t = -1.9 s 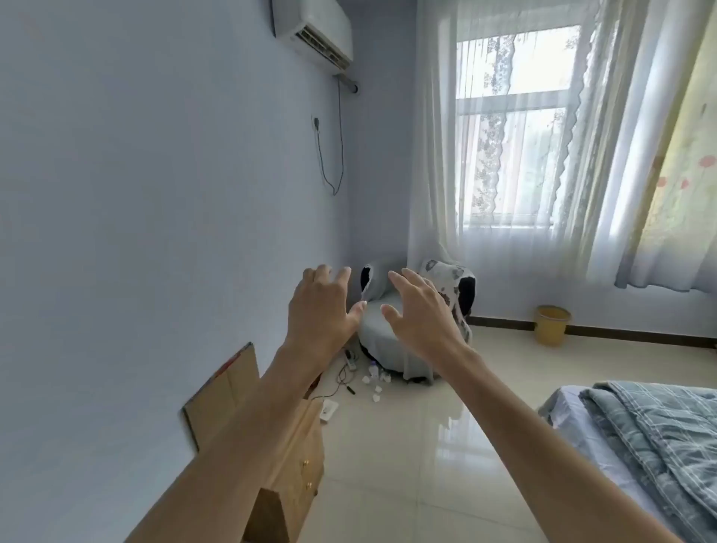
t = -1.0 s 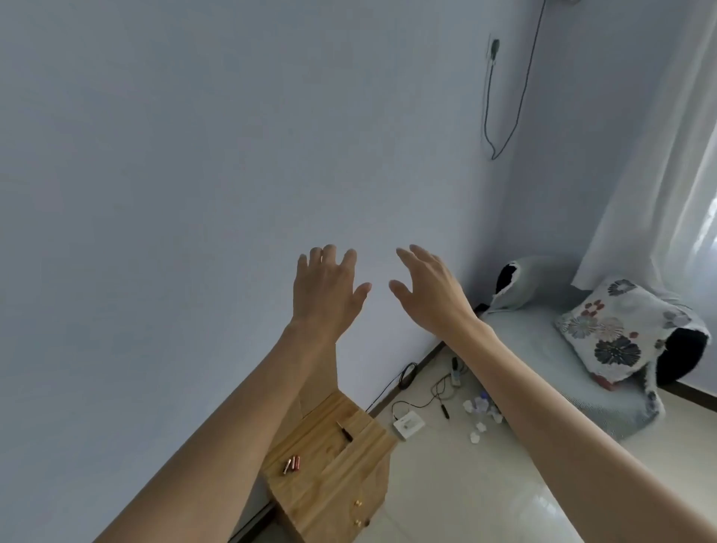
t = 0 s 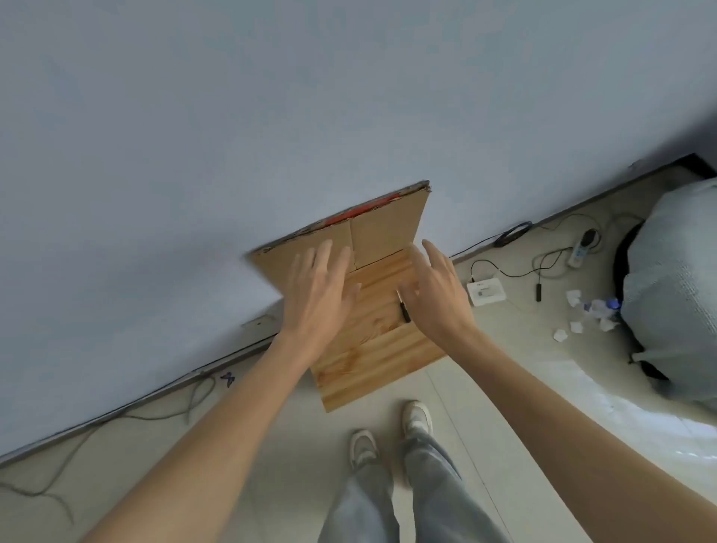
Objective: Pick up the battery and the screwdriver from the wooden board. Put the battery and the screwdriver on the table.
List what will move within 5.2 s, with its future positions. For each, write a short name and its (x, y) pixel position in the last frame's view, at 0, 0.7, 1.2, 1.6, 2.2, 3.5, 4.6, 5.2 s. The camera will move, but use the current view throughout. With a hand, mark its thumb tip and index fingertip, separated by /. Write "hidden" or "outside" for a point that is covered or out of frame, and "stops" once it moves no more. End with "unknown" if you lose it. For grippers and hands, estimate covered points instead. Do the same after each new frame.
bunch of red and blue batteries: (329, 323) (329, 323) (335, 320) (337, 319) (339, 320) (336, 315) outside hidden
small black-handled screwdriver: (403, 308) (403, 308) (402, 306) (402, 305) (399, 307) (391, 307) outside hidden
left hand: (358, 280)/(343, 247) (343, 331)/(331, 310) (339, 326)/(334, 312) (343, 325)/(342, 313) (345, 326)/(346, 316) (341, 320)/(342, 310) outside unknown
right hand: (410, 279)/(415, 240) (396, 317)/(398, 293) (398, 308)/(400, 292) (400, 310)/(404, 296) (400, 313)/(403, 309) (394, 312)/(396, 313) outside unknown

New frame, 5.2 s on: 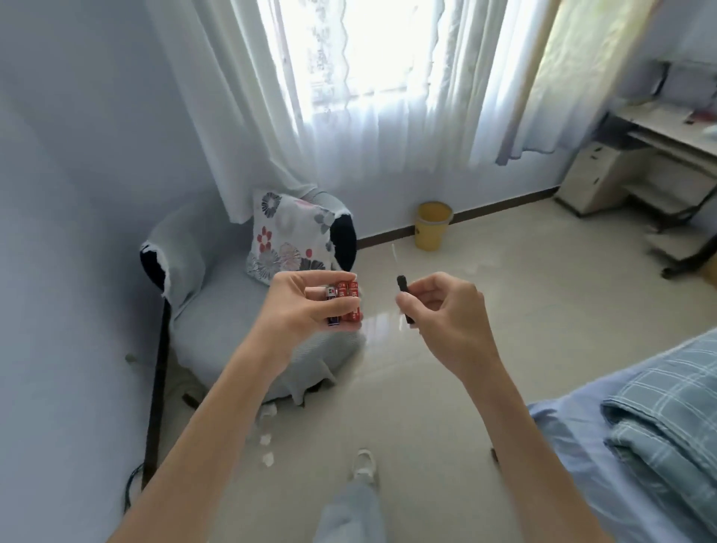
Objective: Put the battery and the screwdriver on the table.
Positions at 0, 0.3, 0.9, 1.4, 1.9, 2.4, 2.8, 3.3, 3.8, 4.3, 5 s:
bunch of red and blue batteries: (343, 303) (452, 186) (581, 99) (649, 61) (675, 30) (710, 33) outside outside outside outside outside
small black-handled screwdriver: (404, 293) (503, 193) (623, 116) (688, 81) (713, 51) outside outside outside outside outside outside
left hand: (358, 305)/(354, 282) (460, 195)/(458, 183) (586, 111)/(587, 102) (651, 72)/(653, 68) (680, 38)/(681, 36) (711, 42)/(712, 40) outside outside outside outside outside
right hand: (399, 293)/(405, 294) (499, 193)/(502, 195) (617, 123)/(621, 125) (686, 86)/(686, 89) (710, 54)/(707, 57) outside outside outside outside outside outside

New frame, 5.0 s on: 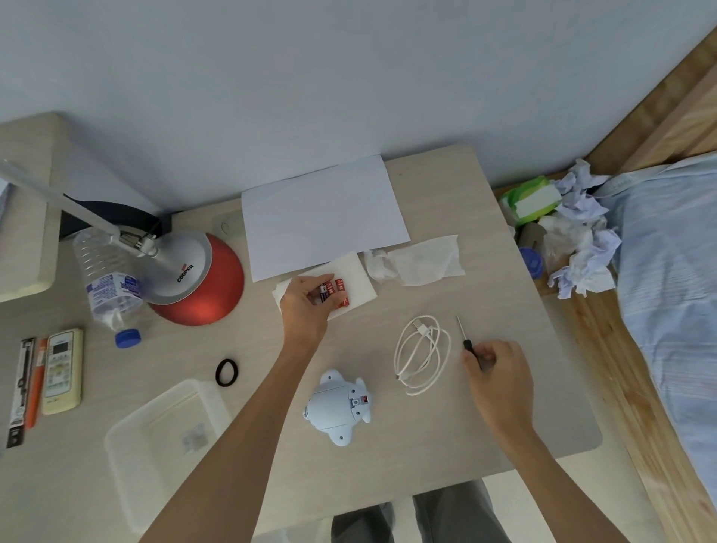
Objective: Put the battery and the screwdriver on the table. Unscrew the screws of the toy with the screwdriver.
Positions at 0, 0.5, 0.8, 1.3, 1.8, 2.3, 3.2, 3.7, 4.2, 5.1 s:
small black-handled screwdriver: (467, 344) (469, 346) (467, 345) (471, 342) (392, 398) (389, 399) (387, 393) (392, 393) stops
light blue animal toy: (338, 408) (338, 408) (338, 408) (341, 403) (347, 397) (353, 398) stops
light blue battery cover: (332, 408) (332, 408) (332, 408) (334, 402) (342, 398) (349, 398) stops
left hand: (342, 296)/(330, 277) (341, 294)/(326, 272) (336, 303)/(316, 276) (362, 425)/(338, 357) (360, 423)/(349, 372) (367, 422)/(357, 371) stops
right hand: (468, 352)/(473, 356) (465, 351)/(474, 356) (466, 350)/(474, 357) (471, 346)/(479, 352) (394, 398)/(391, 395) (394, 396)/(395, 396) (395, 393)/(393, 396) (389, 390)/(404, 390) (393, 395)/(402, 393) (385, 395)/(394, 386)

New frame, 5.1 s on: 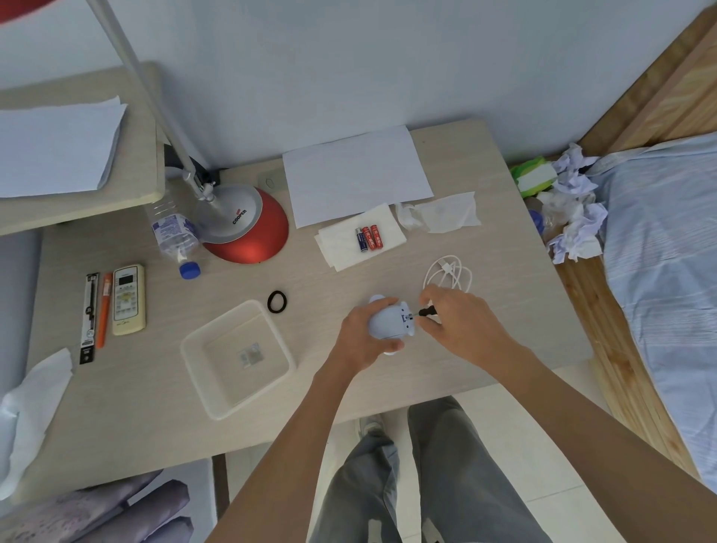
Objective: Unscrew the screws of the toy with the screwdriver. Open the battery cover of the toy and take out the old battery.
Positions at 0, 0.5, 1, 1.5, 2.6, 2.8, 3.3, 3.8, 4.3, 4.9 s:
small black-handled screwdriver: (426, 312) (426, 316) (426, 319) (426, 318) (485, 291) (497, 297) (487, 304) (489, 312) stops
light blue animal toy: (391, 321) (391, 323) (391, 323) (391, 323) (386, 323) (384, 324) (382, 325) stops
light blue battery cover: (387, 322) (386, 324) (387, 324) (387, 324) (382, 325) (380, 326) stops
left hand: (403, 343)/(393, 301) (404, 345)/(395, 302) (405, 346)/(395, 303) (405, 346)/(396, 303) (396, 346)/(386, 304) (394, 344)/(383, 305) (392, 343)/(381, 305) (376, 347)/(375, 306) (361, 336)/(389, 304) (363, 338)/(394, 313)
right hand: (420, 311)/(427, 305) (426, 316)/(422, 306) (425, 319)/(424, 311) (424, 317)/(424, 308) (478, 289)/(481, 292) (495, 297)/(502, 296) (490, 306)/(496, 304) (403, 352)/(394, 303) (384, 342)/(379, 306) (382, 345)/(380, 308)

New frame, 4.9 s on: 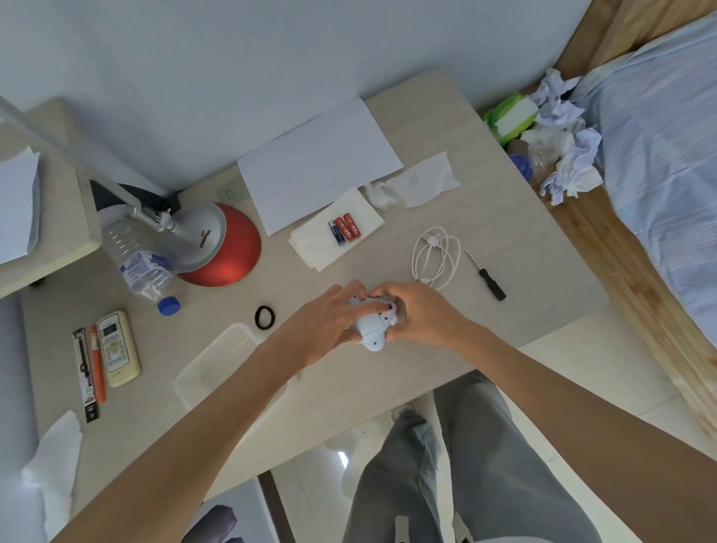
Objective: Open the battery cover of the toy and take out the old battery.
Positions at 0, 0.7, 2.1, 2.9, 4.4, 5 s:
light blue battery cover: (369, 322) (367, 324) (328, 399) stops
orange battery: hidden hidden (365, 310) hidden hidden (367, 327)
left hand: (360, 335)/(385, 302) (365, 336)/(385, 304) (349, 447)/(345, 389) (362, 329)/(368, 298) (374, 353)/(380, 309) (378, 332)/(371, 302)

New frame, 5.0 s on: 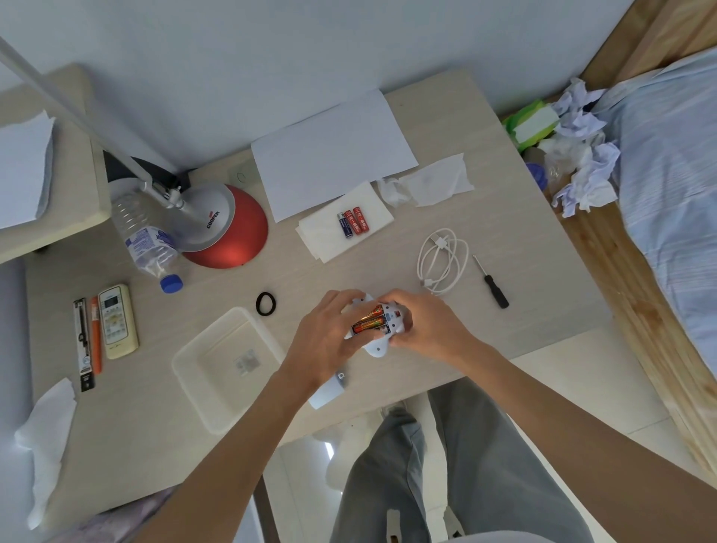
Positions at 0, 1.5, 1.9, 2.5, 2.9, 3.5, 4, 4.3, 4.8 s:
orange battery: (367, 322) (256, 343) (249, 357) (227, 337) stops
left hand: (378, 329)/(374, 298) (254, 348)/(257, 341) (251, 358)/(256, 354) (375, 356)/(354, 299) (383, 349)/(367, 301) (384, 349)/(371, 301) (385, 349)/(377, 301) (384, 349)/(375, 302) (385, 347)/(371, 300)
right hand: (383, 340)/(381, 299) (382, 342)/(377, 304) (381, 343)/(376, 305) (382, 343)/(376, 303) (388, 345)/(367, 305) (379, 339)/(351, 315) (383, 344)/(349, 316) (383, 344)/(354, 312) (391, 340)/(385, 301)

